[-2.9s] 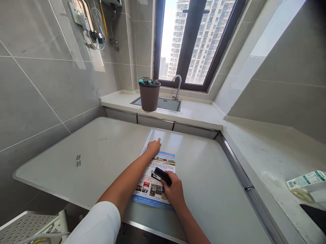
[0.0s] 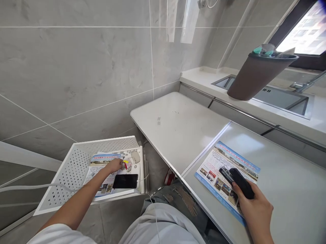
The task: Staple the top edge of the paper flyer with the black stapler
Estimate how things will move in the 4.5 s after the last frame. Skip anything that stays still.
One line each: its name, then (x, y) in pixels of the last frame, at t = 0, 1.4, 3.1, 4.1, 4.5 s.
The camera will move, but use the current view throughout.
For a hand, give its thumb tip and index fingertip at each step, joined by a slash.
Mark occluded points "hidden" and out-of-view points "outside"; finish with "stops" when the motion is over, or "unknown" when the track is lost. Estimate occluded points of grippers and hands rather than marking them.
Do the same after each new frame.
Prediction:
left hand: (122, 163)/(122, 164) (120, 151)/(115, 156) (116, 154)/(115, 155) (124, 156)/(123, 157) (141, 148)/(142, 148)

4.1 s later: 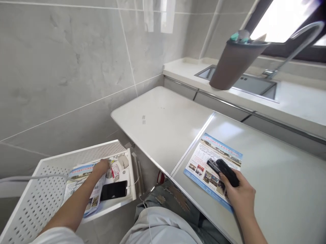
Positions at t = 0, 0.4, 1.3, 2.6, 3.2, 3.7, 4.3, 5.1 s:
black stapler: (224, 172) (222, 169) (230, 167) (244, 166) (245, 167) (245, 167) (246, 167) (248, 169)
left hand: (110, 164)/(108, 165) (126, 154)/(128, 152) (207, 125)/(202, 129) (232, 152)/(242, 152) (234, 156)/(236, 155) (236, 159)/(239, 157) (236, 159)/(236, 158) (233, 159)/(235, 157)
right hand: (222, 173)/(227, 169) (226, 172)/(226, 166) (234, 173)/(235, 169) (247, 171)/(250, 165) (248, 171)/(251, 165) (247, 171)/(250, 165) (248, 171)/(251, 165) (251, 172)/(252, 166)

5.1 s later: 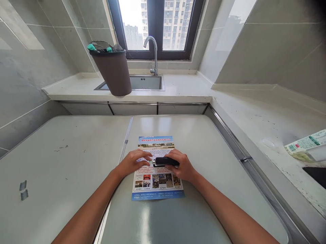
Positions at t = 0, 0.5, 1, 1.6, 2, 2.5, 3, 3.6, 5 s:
black stapler: (166, 162) (163, 160) (158, 168) (158, 167) (155, 171) (136, 173) (139, 172) (139, 172) (166, 165)
blue and white paper flyer: (157, 168) (157, 168) (152, 178) (149, 176) (147, 181) (143, 181) (143, 181) (173, 181) (170, 176)
left hand: (150, 164)/(152, 160) (138, 146)/(138, 148) (129, 143)/(133, 139) (130, 140)/(132, 136) (135, 144)/(137, 141) (131, 142)/(131, 139) (123, 139)/(126, 140) (149, 159)/(156, 158) (155, 169)/(154, 166)
right hand: (166, 165)/(164, 160) (163, 163)/(162, 157) (160, 172)/(157, 165) (160, 171)/(156, 165) (158, 175)/(155, 170) (136, 183)/(136, 173) (152, 165)/(145, 162) (179, 162)/(173, 165) (180, 162)/(183, 171)

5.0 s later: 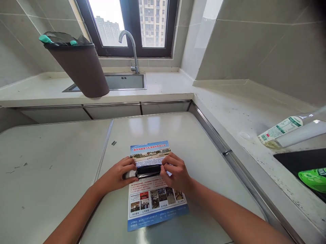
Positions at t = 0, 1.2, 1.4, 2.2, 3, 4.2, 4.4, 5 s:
black stapler: (149, 171) (152, 171) (153, 168) (157, 162) (149, 175) (151, 175) stops
staple strip: (114, 143) (114, 143) (114, 143) (114, 143) (114, 143) (114, 143) (114, 143) (117, 151)
short staple strip piece: hidden hidden hidden (127, 160) hidden hidden hidden (180, 128)
left hand: (137, 178)/(137, 174) (137, 173)/(136, 171) (137, 163)/(138, 166) (127, 161)/(132, 153) (124, 158)/(130, 153) (100, 151)/(105, 158) (108, 149)/(111, 154) (116, 153)/(118, 153)
right hand: (163, 167)/(166, 176) (154, 177)/(152, 170) (157, 174)/(150, 163) (161, 166)/(155, 158) (154, 167)/(151, 162) (181, 127)/(178, 127) (182, 129)/(179, 129) (160, 161)/(161, 163)

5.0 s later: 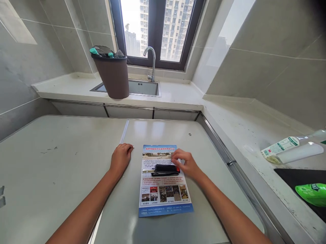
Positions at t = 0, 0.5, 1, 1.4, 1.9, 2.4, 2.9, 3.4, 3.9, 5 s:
black stapler: (166, 170) (164, 170) (164, 170) (166, 165) (166, 167) (168, 166) (164, 176) (181, 148) (183, 148) (179, 151)
blue and white paper flyer: (163, 180) (163, 180) (163, 180) (163, 180) (163, 180) (163, 180) (163, 180) (162, 183) (159, 186) (158, 183)
staple strip: (132, 147) (142, 150) (146, 156) hidden hidden hidden hidden hidden hidden hidden
left hand: (132, 148)/(134, 149) (141, 153)/(145, 152) (147, 157)/(149, 151) (151, 164)/(155, 161) (154, 169)/(158, 164) (151, 168)/(156, 165) (155, 172)/(159, 171) (148, 161)/(150, 150) (142, 154)/(148, 154) (142, 151)/(146, 152)
right hand: (173, 159)/(173, 162) (166, 174)/(162, 166) (166, 174)/(162, 167) (167, 170)/(165, 161) (167, 170)/(165, 163) (168, 169)/(166, 161) (165, 180)/(162, 172) (182, 149)/(182, 143) (186, 150)/(182, 142) (177, 152)/(170, 147)

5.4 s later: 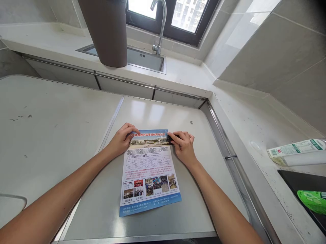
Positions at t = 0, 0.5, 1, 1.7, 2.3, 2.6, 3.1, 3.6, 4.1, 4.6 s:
black stapler: (176, 138) (177, 137) (180, 134) (179, 163) (185, 161) (187, 159) (126, 156) stops
blue and white paper flyer: (149, 170) (150, 171) (152, 170) (180, 173) (194, 173) (194, 173) (194, 173) (168, 166) (123, 163) (121, 162)
left hand: (134, 133)/(141, 134) (134, 133)/(140, 134) (137, 134)/(141, 134) (132, 132)/(135, 133) (89, 128)/(92, 123) (81, 132)/(83, 124) stops
right hand: (174, 140)/(167, 133) (175, 143)/(166, 134) (185, 138)/(184, 133) (185, 169)/(183, 160) (192, 167)/(190, 158) (193, 166)/(190, 157) (188, 127)/(189, 123) (170, 130)/(168, 117) (131, 128)/(128, 112) (138, 129)/(135, 128)

